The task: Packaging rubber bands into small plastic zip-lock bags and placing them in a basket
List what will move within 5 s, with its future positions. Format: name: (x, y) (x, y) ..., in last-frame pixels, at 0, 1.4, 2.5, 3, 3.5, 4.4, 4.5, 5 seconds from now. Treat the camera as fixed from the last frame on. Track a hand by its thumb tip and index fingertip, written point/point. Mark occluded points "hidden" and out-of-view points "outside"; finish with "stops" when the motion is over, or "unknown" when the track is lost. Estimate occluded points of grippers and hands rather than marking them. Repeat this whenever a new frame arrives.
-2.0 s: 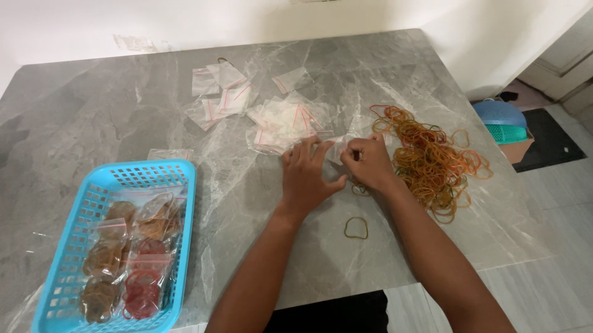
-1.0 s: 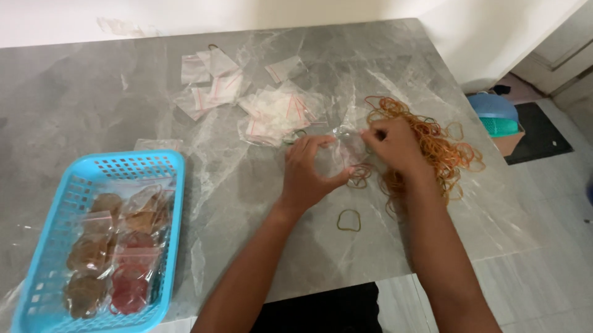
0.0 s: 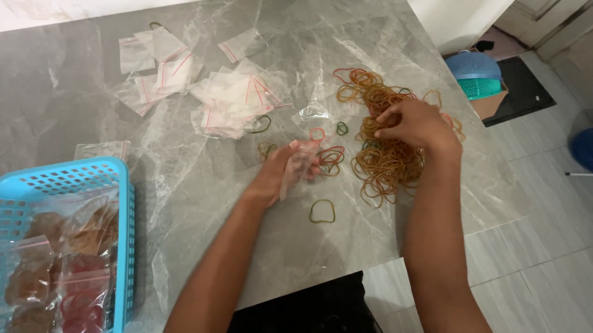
small clear zip-lock bag: (297, 168) (280, 158) stops
small bunch of yellow-brown rubber bands: (378, 130) (319, 143) (315, 143) (315, 139) (310, 138) (307, 139) stops
left hand: (296, 141)/(316, 147) (259, 128)/(295, 125) (259, 129)/(296, 127) (262, 130)/(297, 128) (257, 127)/(290, 126) (267, 132)/(300, 133) (264, 134)/(297, 135) (261, 129)/(297, 129)
right hand: (378, 134)/(380, 123) (314, 140)/(313, 139) (312, 122)/(312, 128) (317, 116)/(315, 122) (314, 122)/(313, 127) (309, 123)/(308, 131) stops

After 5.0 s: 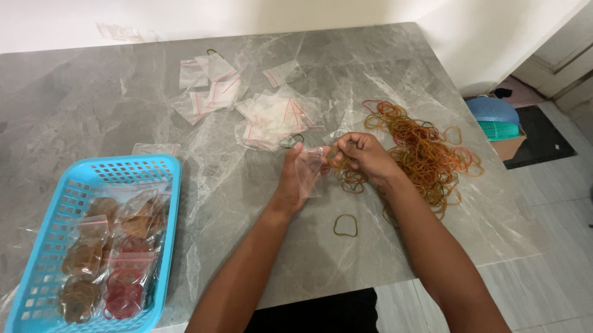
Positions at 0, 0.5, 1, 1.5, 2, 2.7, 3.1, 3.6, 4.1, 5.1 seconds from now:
small clear zip-lock bag: (310, 171) (311, 171) (308, 169) (310, 170) (314, 174) (316, 174) (320, 180) (322, 182) (311, 183) (297, 190)
small bunch of yellow-brown rubber bands: (335, 158) (341, 151) (343, 144) (340, 150) (341, 152) (340, 150) (344, 145) (356, 133) (335, 152) (328, 158)
left hand: (298, 142)/(329, 146) (298, 143)/(330, 148) (292, 142)/(322, 144) (296, 143)/(328, 147) (302, 146)/(331, 151) (307, 147)/(330, 143) (317, 154)/(341, 153) (322, 158)/(323, 138) (306, 148)/(331, 142) (295, 142)/(332, 143)
right hand: (338, 141)/(338, 146) (346, 134)/(344, 136) (353, 130)/(350, 132) (343, 135)/(340, 139) (344, 134)/(340, 136) (350, 131)/(345, 134) (353, 130)/(346, 134) (369, 118)/(363, 123) (340, 145)/(337, 144) (337, 166)/(338, 173)

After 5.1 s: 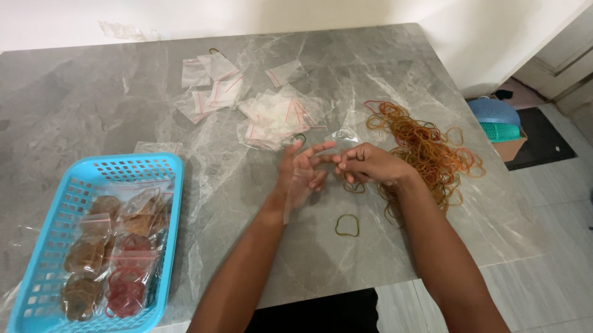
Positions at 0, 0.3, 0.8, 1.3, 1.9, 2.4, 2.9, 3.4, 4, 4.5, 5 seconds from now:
small clear zip-lock bag: (298, 190) (303, 190) (305, 192) (305, 190) (304, 188) (317, 175) (322, 173) (322, 167) (322, 163) (322, 164) (330, 166)
small bunch of yellow-brown rubber bands: (329, 158) (330, 153) (332, 155) (320, 151) (307, 158) (327, 144) (331, 139) (337, 136) (345, 132) (338, 135) (332, 139)
left hand: (296, 141)/(334, 143) (297, 141)/(331, 141) (306, 143)/(335, 145) (299, 141)/(328, 154) (292, 140)/(333, 144) (310, 145)/(332, 166) (319, 149)/(341, 165) (319, 149)/(334, 167) (324, 152)/(333, 158) (324, 153)/(333, 158) (334, 152)/(342, 165)
right hand: (339, 166)/(339, 172) (339, 156)/(338, 163) (343, 163)/(338, 167) (322, 159)/(321, 158) (304, 167)/(305, 160) (327, 148)/(325, 145) (332, 144)/(330, 142) (336, 142)/(332, 143) (343, 137)/(340, 140) (335, 143)/(333, 144) (334, 141)/(332, 141)

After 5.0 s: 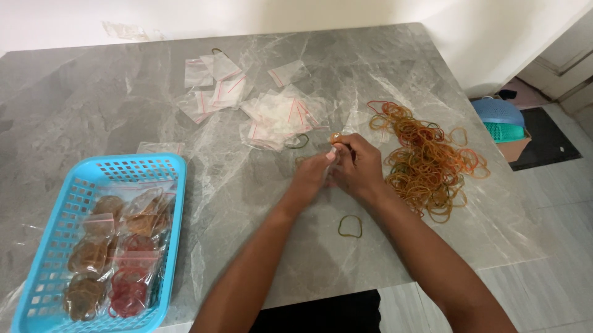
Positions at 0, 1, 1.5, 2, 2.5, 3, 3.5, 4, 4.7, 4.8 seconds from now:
small bunch of yellow-brown rubber bands: (335, 139) (341, 135) (332, 141) hidden hidden hidden (323, 172) (324, 185) (319, 181) (319, 182)
left hand: (336, 152)/(344, 165) (333, 154)/(328, 151) (336, 153)/(331, 146) (338, 159)/(339, 154) (340, 160)/(342, 156) (336, 156)/(338, 155) (322, 144)/(337, 151) (316, 145)/(345, 167) (312, 142)/(345, 158) (312, 143)/(345, 159)
right hand: (337, 141)/(334, 141) (340, 137)/(337, 139) (333, 148)/(329, 153) (322, 170)/(335, 181) (320, 187)/(332, 189) (326, 184)/(324, 184) (334, 152)/(330, 153) (331, 164)/(329, 163) (392, 129)/(387, 124) (390, 131)/(387, 128)

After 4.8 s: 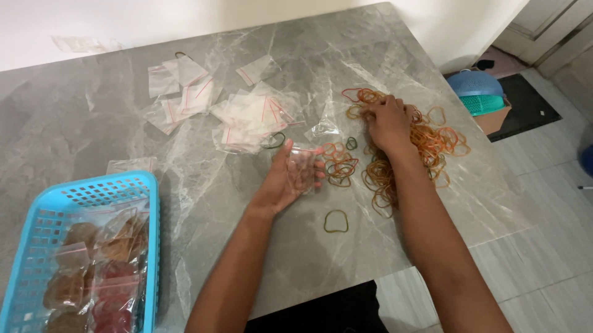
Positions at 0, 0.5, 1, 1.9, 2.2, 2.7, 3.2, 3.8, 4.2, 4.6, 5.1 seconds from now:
small clear zip-lock bag: (302, 168) (301, 168) (302, 168) (283, 161) (294, 164) (304, 166) (301, 172) (308, 171) (307, 170) (308, 174) (308, 168)
small bunch of yellow-brown rubber bands: (299, 179) (300, 180) (299, 180) (284, 172) (293, 176) (301, 176) hidden hidden hidden hidden hidden
yellow-orange rubber band: (357, 111) (358, 110) (366, 111) (301, 150) (316, 164) (318, 127) hidden hidden hidden hidden hidden
left hand: (286, 140)/(323, 152) (287, 140)/(323, 150) (286, 141)/(322, 149) (259, 136)/(297, 136) (274, 136)/(313, 146) (293, 140)/(319, 153) (301, 142)/(313, 161) (311, 151)/(322, 158) (313, 153)/(320, 163) (317, 157)/(323, 162) (312, 154)/(321, 158)
right hand: (368, 117)/(364, 115) (365, 117)/(367, 115) (372, 107)/(371, 105) (316, 150)/(306, 144) (319, 170)/(318, 172) (316, 136)/(315, 132) (298, 158)/(300, 176) (303, 176)/(306, 178) (307, 176)/(312, 176) (302, 192)/(312, 191) (310, 178)/(310, 177)

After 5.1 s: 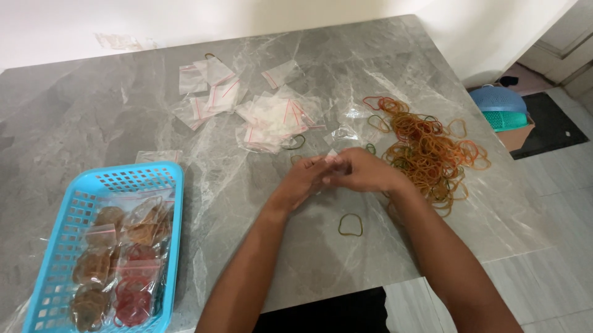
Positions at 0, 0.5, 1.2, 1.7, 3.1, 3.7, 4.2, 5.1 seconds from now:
small clear zip-lock bag: (327, 171) (321, 168) (321, 168) (320, 168) (314, 165) (307, 165) (315, 169) (326, 172)
small bunch of yellow-brown rubber bands: hidden (317, 177) (316, 178) (315, 178) (308, 179) (302, 178) (308, 181) hidden
amber rubber band: hidden (365, 153) (357, 150) (356, 151) (338, 153) (328, 158) (342, 162) hidden
left hand: (333, 157)/(341, 162) (312, 142)/(335, 154) (314, 143)/(336, 153) (312, 142)/(335, 154) (290, 139)/(333, 146) (280, 139)/(325, 139) (300, 141)/(336, 153) (330, 155)/(341, 164)
right hand: (328, 181)/(329, 180) (367, 152)/(368, 150) (363, 148)/(362, 145) (355, 152)/(358, 147) (342, 151)/(339, 138) (344, 156)/(332, 154) (352, 165)/(350, 166) (338, 160)/(340, 174)

